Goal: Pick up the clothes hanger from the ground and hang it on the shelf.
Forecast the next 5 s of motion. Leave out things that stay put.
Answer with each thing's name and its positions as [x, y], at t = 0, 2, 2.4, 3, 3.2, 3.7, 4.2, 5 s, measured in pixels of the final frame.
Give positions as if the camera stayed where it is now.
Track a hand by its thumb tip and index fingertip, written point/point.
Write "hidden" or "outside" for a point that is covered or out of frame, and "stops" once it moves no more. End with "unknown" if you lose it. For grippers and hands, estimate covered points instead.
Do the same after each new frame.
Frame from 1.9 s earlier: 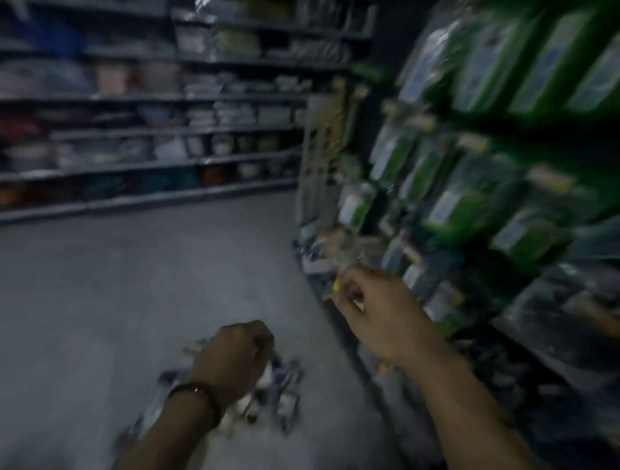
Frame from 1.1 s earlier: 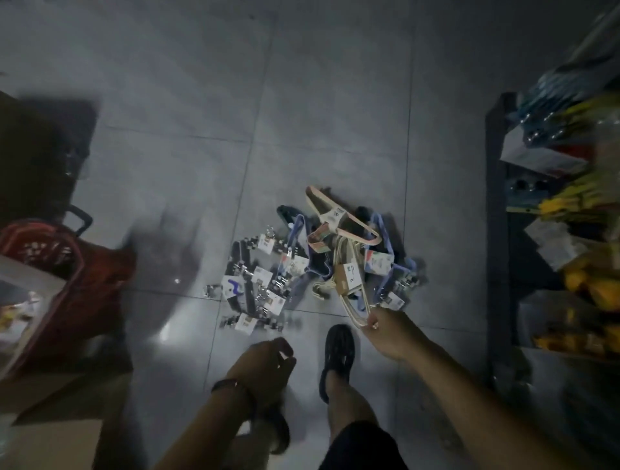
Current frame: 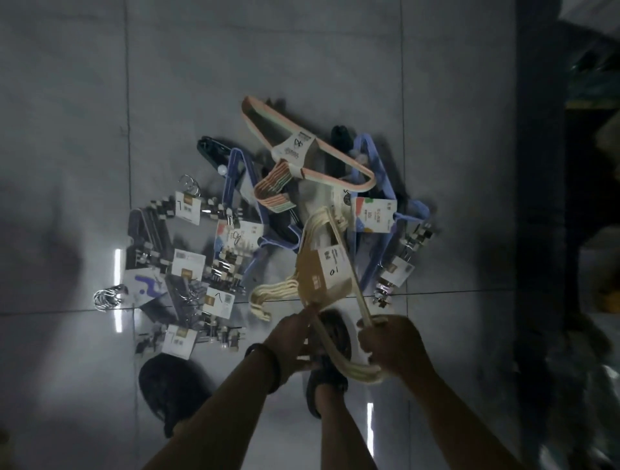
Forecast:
cream hanger bundle with brown label: [327, 271] [231, 235] [248, 220] [277, 197] [264, 186] [264, 269] hidden hidden
blue hanger bundle: [375, 215] hidden [234, 276] [248, 226] [262, 218] [269, 217] [244, 44] hidden

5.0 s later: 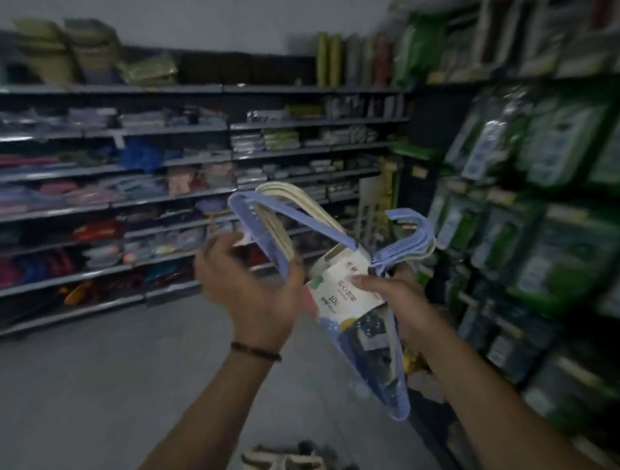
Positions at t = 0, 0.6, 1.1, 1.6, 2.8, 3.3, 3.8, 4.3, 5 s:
cream hanger bundle with brown label: [325, 257] outside hidden hidden hidden hidden hidden hidden hidden
blue hanger bundle: [341, 289] outside hidden hidden hidden hidden hidden hidden hidden
left hand: [294, 254]/[244, 234] outside unknown
right hand: [350, 281]/[363, 267] outside unknown

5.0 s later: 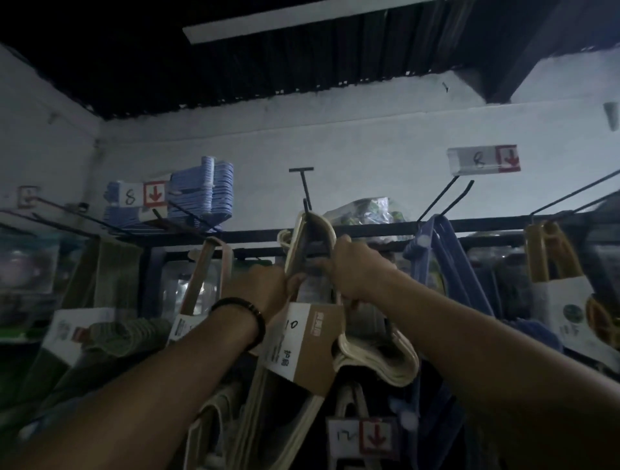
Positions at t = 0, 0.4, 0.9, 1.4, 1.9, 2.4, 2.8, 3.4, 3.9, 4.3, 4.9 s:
cream hanger bundle with brown label: [302, 344] [293, 358] outside hidden hidden hidden hidden hidden hidden hidden hidden
left hand: [302, 271]/[284, 287] [235, 324]/[220, 326] unknown
right hand: [317, 261]/[338, 255] [294, 266]/[305, 263] unknown

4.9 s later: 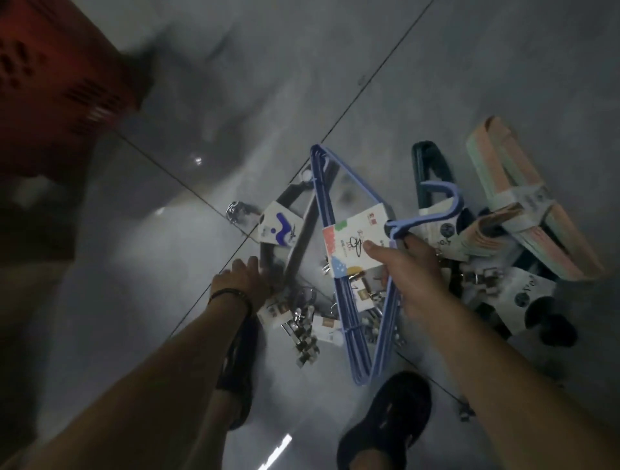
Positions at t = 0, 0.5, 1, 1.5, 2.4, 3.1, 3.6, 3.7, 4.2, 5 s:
blue hanger bundle marked 8: [358, 242] [334, 235] [346, 245] [287, 244] [270, 236] [311, 216] hidden hidden hidden hidden
pastel hanger bundle with metal hooks: [280, 227] [283, 226] [284, 225] [263, 235] [253, 251] [246, 226] hidden hidden hidden hidden
left hand: [275, 287]/[255, 264] [270, 315]/[252, 297] [269, 268]/[256, 251] [174, 285]/[169, 270] [262, 244]/[280, 243] [291, 204]/[316, 200] unknown
right hand: [365, 243]/[372, 235] [339, 234]/[344, 223] [352, 242]/[353, 235] [291, 235]/[285, 225] [261, 235]/[269, 236] [365, 277]/[368, 251] unknown

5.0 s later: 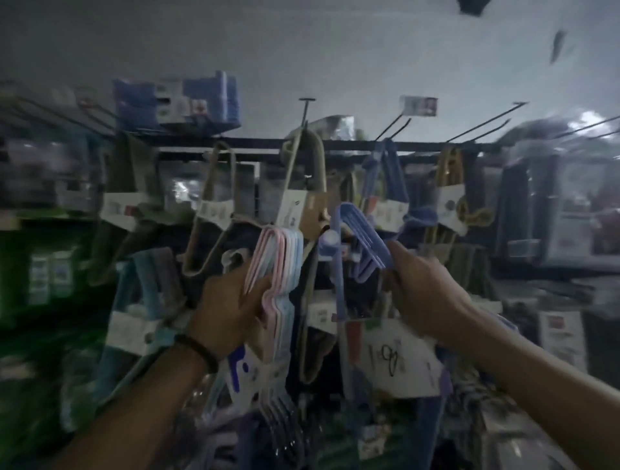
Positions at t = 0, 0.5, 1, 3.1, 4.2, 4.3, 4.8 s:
blue hanger bundle marked 8: [392, 359] [436, 267] [422, 197] [391, 215] [391, 215] [391, 215] hidden
pastel hanger bundle with metal hooks: [260, 359] [325, 281] [351, 243] [431, 352] [418, 319] [415, 319] [378, 351]
left hand: [271, 272]/[277, 270] [359, 218]/[362, 232] [390, 186]/[373, 207] [428, 327]/[407, 297] [420, 330]/[411, 299] [412, 335]/[409, 317] outside
right hand: [386, 269]/[386, 264] [431, 202]/[427, 204] [430, 151]/[428, 149] [429, 325]/[432, 311] [425, 291]/[424, 287] [425, 296]/[433, 289] outside

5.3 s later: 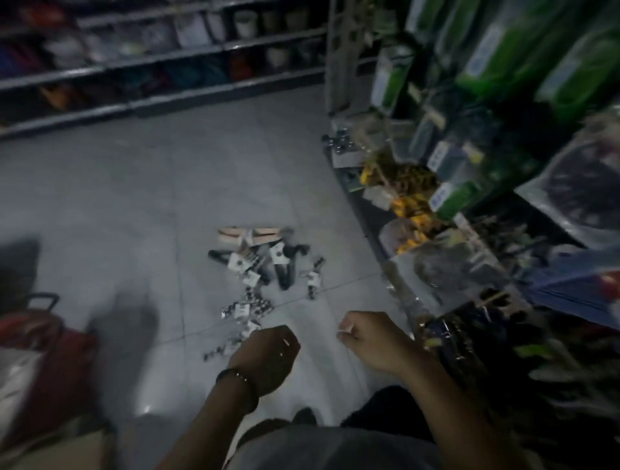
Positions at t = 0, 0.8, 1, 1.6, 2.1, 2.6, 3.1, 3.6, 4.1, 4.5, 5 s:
pink and green hanger bundle: [249, 235] [249, 235] [249, 235] [246, 236] [251, 232] [271, 246] [283, 242] [283, 255] [283, 244] [293, 177] [345, 90]
dark green hanger bundle: [282, 255] [282, 255] [282, 255] [282, 255] [282, 255] [282, 255] [282, 255] [278, 249] [276, 239] [290, 170] [350, 73]
metal clip hanger bundle: [251, 278] [251, 278] [251, 278] [262, 286] hidden hidden hidden hidden hidden hidden hidden
left hand: [291, 345]/[293, 348] [252, 244]/[254, 249] [258, 257]/[256, 259] [264, 284]/[255, 280] [256, 249]/[256, 257] [267, 257]/[267, 247] [266, 230]/[259, 227] [282, 251]/[280, 256] [283, 241]/[282, 245] [298, 174]/[290, 179] [331, 17]/[346, 48]
right hand: [338, 333]/[342, 332] [283, 215]/[285, 218] [282, 232]/[283, 235] [264, 245]/[265, 239] [263, 240]/[266, 241] [279, 241]/[282, 227] [290, 250]/[290, 254] [287, 265]/[288, 266] [287, 251]/[289, 249] [300, 162]/[308, 148] [360, 42]/[365, 46]

